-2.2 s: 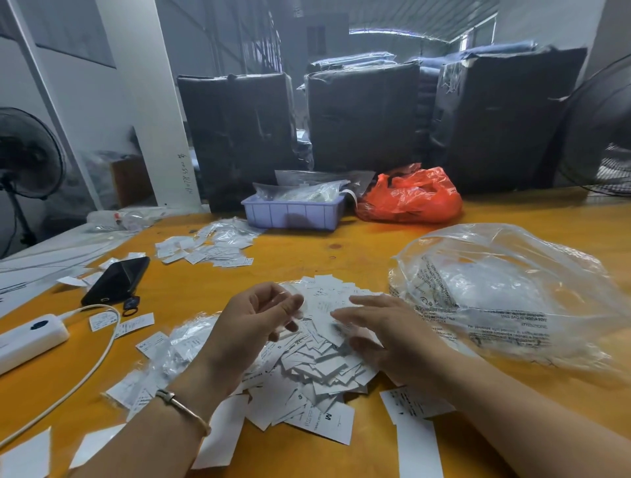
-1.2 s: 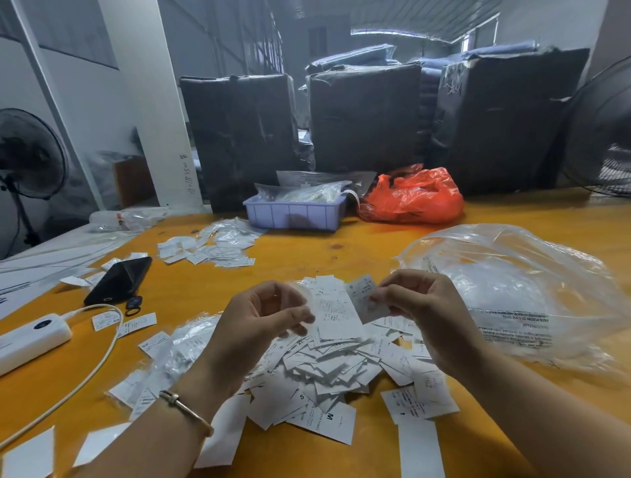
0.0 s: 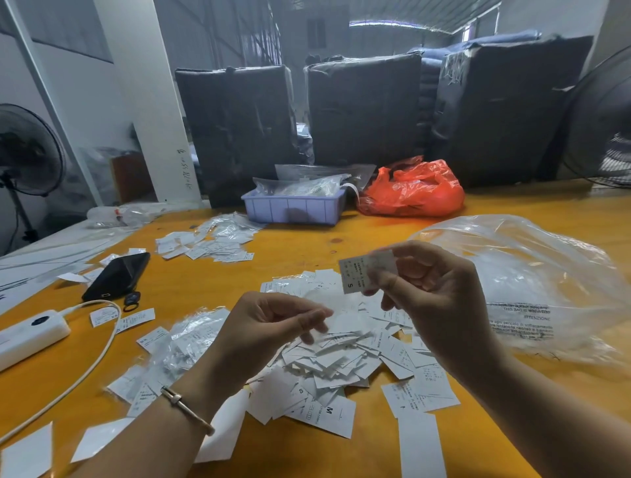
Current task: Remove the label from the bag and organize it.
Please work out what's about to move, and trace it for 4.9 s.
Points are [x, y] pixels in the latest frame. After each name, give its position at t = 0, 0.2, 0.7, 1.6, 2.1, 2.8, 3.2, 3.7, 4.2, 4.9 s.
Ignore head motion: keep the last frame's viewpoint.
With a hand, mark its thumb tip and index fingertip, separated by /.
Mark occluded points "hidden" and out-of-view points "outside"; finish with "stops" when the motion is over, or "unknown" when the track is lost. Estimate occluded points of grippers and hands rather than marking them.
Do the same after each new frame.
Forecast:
white paper label marked S: [368, 270] [361, 270] [342, 306] [350, 291] [358, 279] [361, 278] [350, 294] [351, 290] [346, 306] [319, 334]
small clear plastic sleeve: [320, 307] [317, 300] [329, 323] [329, 335] [330, 337] [331, 338] [329, 337] [328, 337] [326, 336] [317, 334]
left hand: [322, 316]/[332, 314] [316, 305]/[330, 299] [337, 320]/[335, 325] [331, 322]/[332, 320] [332, 326]/[334, 323] [331, 325]/[333, 326] [331, 323]/[333, 323] [330, 322]/[332, 324] [330, 325]/[332, 325] [326, 314]/[332, 312]
right hand: [372, 271]/[370, 254] [376, 277]/[355, 263] [336, 316]/[334, 320] [360, 295]/[349, 263] [367, 282]/[364, 260] [370, 282]/[367, 264] [361, 297]/[353, 281] [360, 291]/[359, 278] [353, 310]/[347, 299] [335, 314]/[322, 304]

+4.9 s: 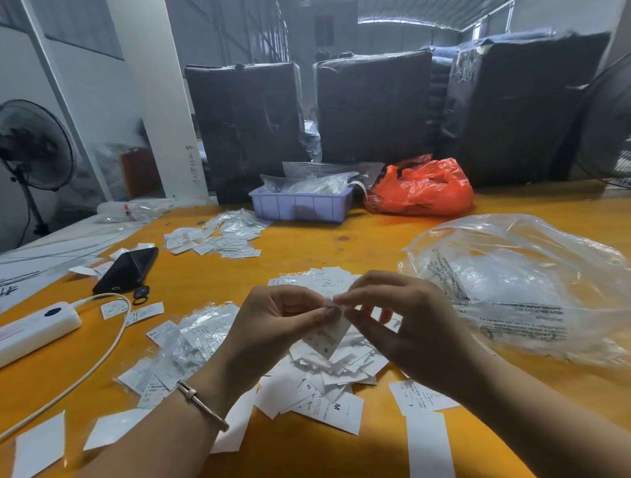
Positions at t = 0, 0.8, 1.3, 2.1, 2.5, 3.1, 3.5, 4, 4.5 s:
white paper label marked S: [328, 330] [322, 339] [248, 319] hidden hidden hidden hidden hidden hidden
small clear plastic sleeve: [326, 330] [322, 337] [248, 317] hidden hidden hidden hidden hidden hidden
white paper label marked M: hidden hidden hidden hidden hidden hidden [350, 320] [352, 323] [367, 281]
small clear plastic sleeve: hidden hidden hidden hidden [449, 259] [349, 318] [314, 298] [319, 300] [321, 304]
left hand: [335, 310]/[341, 308] [328, 311]/[326, 318] [247, 282]/[248, 291] [244, 282]/[246, 278] [287, 290]/[289, 281] [346, 318]/[345, 284] [314, 293]/[308, 301] [317, 301]/[309, 289] [322, 299]/[318, 304]
right hand: [345, 311]/[331, 300] [342, 316]/[346, 324] [444, 262]/[449, 278] [471, 266]/[471, 281] [455, 243]/[453, 262] [350, 305]/[345, 320] [370, 301]/[366, 283] [351, 326]/[346, 319] [378, 288]/[366, 250]

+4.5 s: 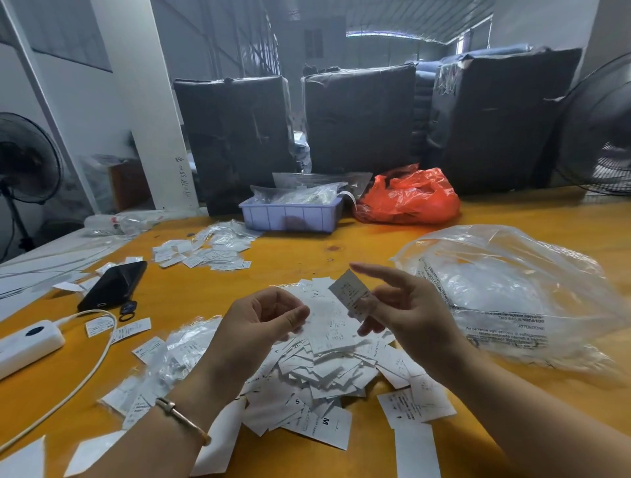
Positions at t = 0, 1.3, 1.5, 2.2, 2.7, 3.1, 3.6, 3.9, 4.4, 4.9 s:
white paper label marked M: [353, 294] [343, 333] [342, 335] [341, 333] [365, 269] [346, 279] [339, 301] [342, 305] [345, 312] [327, 343]
small clear plastic sleeve: [309, 317] [325, 324] [325, 333] [330, 360] [326, 318] [331, 326] [329, 339] [331, 342] [327, 343] [324, 347]
left hand: [309, 313]/[305, 318] [321, 322]/[322, 326] [324, 325]/[323, 333] [333, 353]/[335, 354] [317, 320]/[308, 315] [324, 333]/[317, 316] [329, 340]/[323, 322] [325, 338]/[324, 324] [319, 325]/[322, 324] [327, 333]/[329, 329]
right hand: [365, 299]/[352, 263] [330, 326]/[330, 333] [329, 329]/[329, 333] [329, 341]/[337, 346] [365, 285]/[376, 269] [362, 272]/[356, 274] [351, 290]/[344, 286] [360, 294]/[347, 293] [361, 297]/[350, 295] [341, 324]/[336, 316]

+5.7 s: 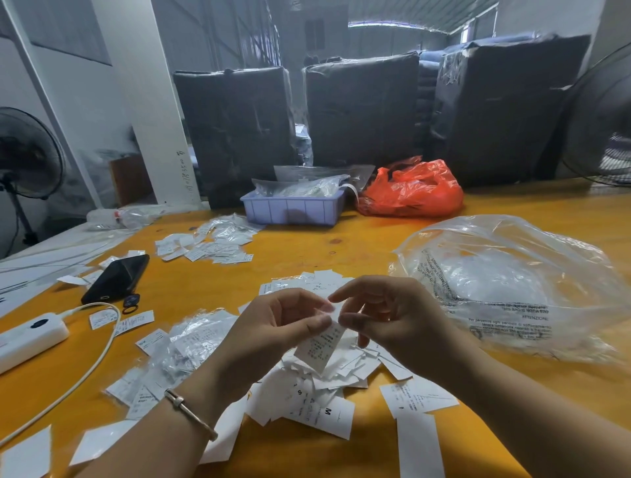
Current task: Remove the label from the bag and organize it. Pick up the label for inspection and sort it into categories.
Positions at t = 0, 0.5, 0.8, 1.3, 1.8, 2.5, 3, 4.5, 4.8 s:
white paper label marked M: [319, 345] [241, 329] hidden hidden hidden hidden hidden hidden hidden
small clear plastic sleeve: [320, 341] [241, 328] [237, 339] hidden hidden hidden hidden hidden hidden
small clear plastic sleeve: hidden hidden hidden hidden hidden [431, 266] [333, 317] [331, 335] [330, 335]
left hand: [332, 316]/[334, 315] [244, 300]/[250, 306] [237, 316]/[233, 317] [311, 325]/[306, 314] [317, 331]/[312, 328] [320, 332]/[317, 330] [327, 325]/[329, 320] [339, 343]/[335, 346] [336, 321]/[339, 333]
right hand: [341, 317]/[332, 301] [408, 265]/[398, 256] [452, 280]/[455, 266] [475, 294]/[461, 295] [476, 285]/[470, 290] [425, 242]/[430, 248] [341, 308]/[343, 307] [328, 319]/[326, 314] [335, 314]/[337, 313]

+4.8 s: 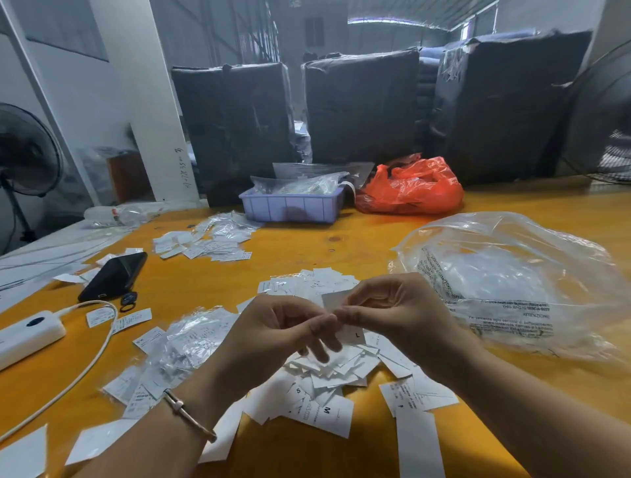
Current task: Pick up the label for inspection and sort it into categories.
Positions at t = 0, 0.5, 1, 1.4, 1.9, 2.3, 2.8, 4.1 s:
white paper label marked L: [344, 316] [360, 263] [361, 273] [358, 283] [357, 282] [359, 281] [356, 292] [325, 346]
right hand: [334, 312]/[336, 311] [362, 277]/[370, 214] [361, 285]/[358, 226] [360, 288]/[351, 234] [361, 287]/[352, 234] [362, 284]/[352, 235] [360, 291]/[341, 248] [332, 310]/[332, 317]

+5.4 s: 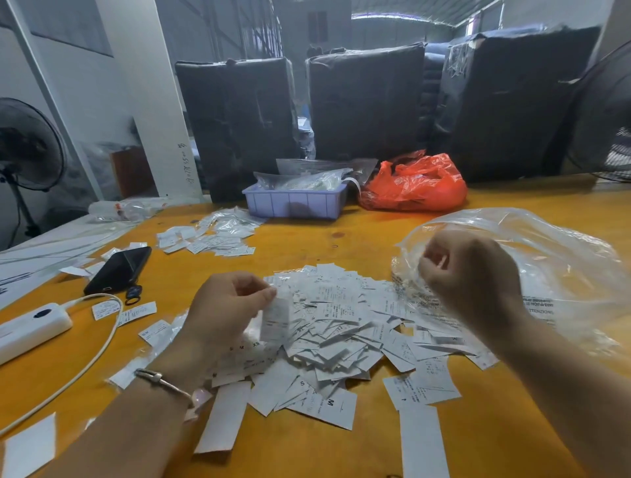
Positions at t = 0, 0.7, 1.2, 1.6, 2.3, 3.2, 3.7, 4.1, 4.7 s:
small clear plastic sleeve: hidden hidden hidden [411, 264] [338, 316] [330, 320] [329, 321] [312, 307] [317, 314]
left hand: [273, 287]/[274, 295] [247, 287]/[238, 265] [279, 292]/[279, 275] [299, 296]/[298, 279] [328, 322]/[330, 302] [327, 314]/[315, 327] [324, 322]/[322, 314] [312, 305]/[314, 297] [313, 312]/[315, 305]
right hand: [426, 255]/[427, 264] [487, 274]/[486, 276] [454, 275]/[459, 287] [410, 255]/[416, 265] [344, 311]/[342, 319] [355, 294]/[359, 306] [330, 314]/[332, 323] [352, 305]/[346, 267] [359, 301]/[352, 294]

